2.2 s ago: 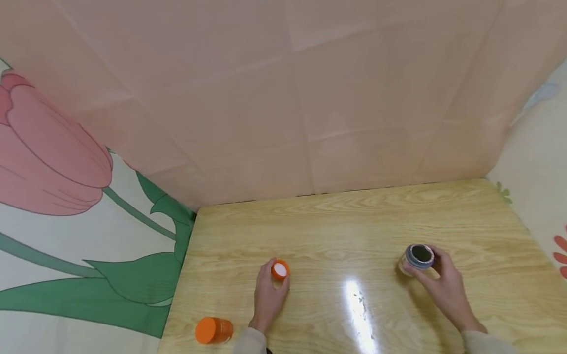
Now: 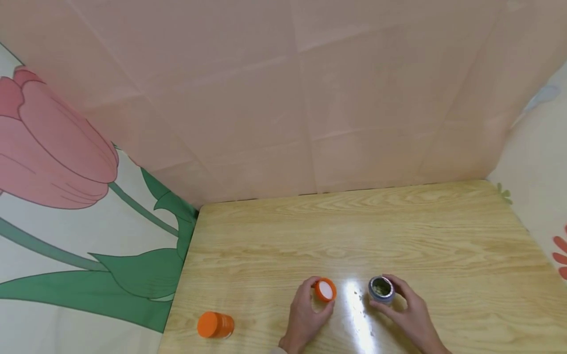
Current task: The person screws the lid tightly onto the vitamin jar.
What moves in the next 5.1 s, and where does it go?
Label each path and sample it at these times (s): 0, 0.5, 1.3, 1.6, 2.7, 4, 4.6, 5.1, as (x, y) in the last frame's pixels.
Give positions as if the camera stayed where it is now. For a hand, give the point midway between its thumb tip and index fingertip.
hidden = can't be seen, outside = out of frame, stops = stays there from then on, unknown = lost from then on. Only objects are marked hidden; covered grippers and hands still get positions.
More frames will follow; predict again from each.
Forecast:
orange screw lid: (325, 290) (333, 292) (336, 293) (337, 292) (339, 295) stops
gray vitamin jar with white label: (380, 292) (371, 295) (362, 296) (361, 295) (356, 297) stops
left hand: (337, 291) (345, 293) (351, 294) (351, 293) (355, 293) (355, 293) (356, 293) (360, 304)
right hand: (389, 292) (379, 296) (369, 297) (366, 296) (359, 297) stops

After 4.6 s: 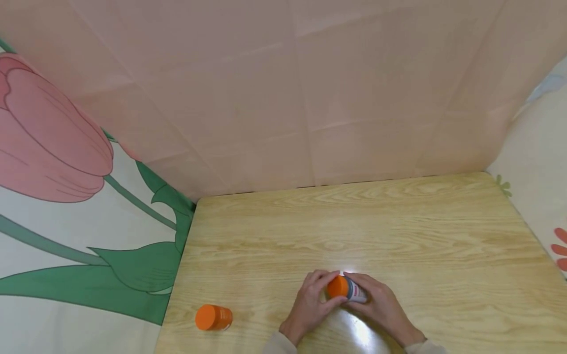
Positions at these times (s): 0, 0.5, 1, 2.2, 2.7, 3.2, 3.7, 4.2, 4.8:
left hand: (354, 285) (357, 296) (352, 284) (350, 283) (355, 289) (357, 292) (351, 283) (355, 288) (358, 288)

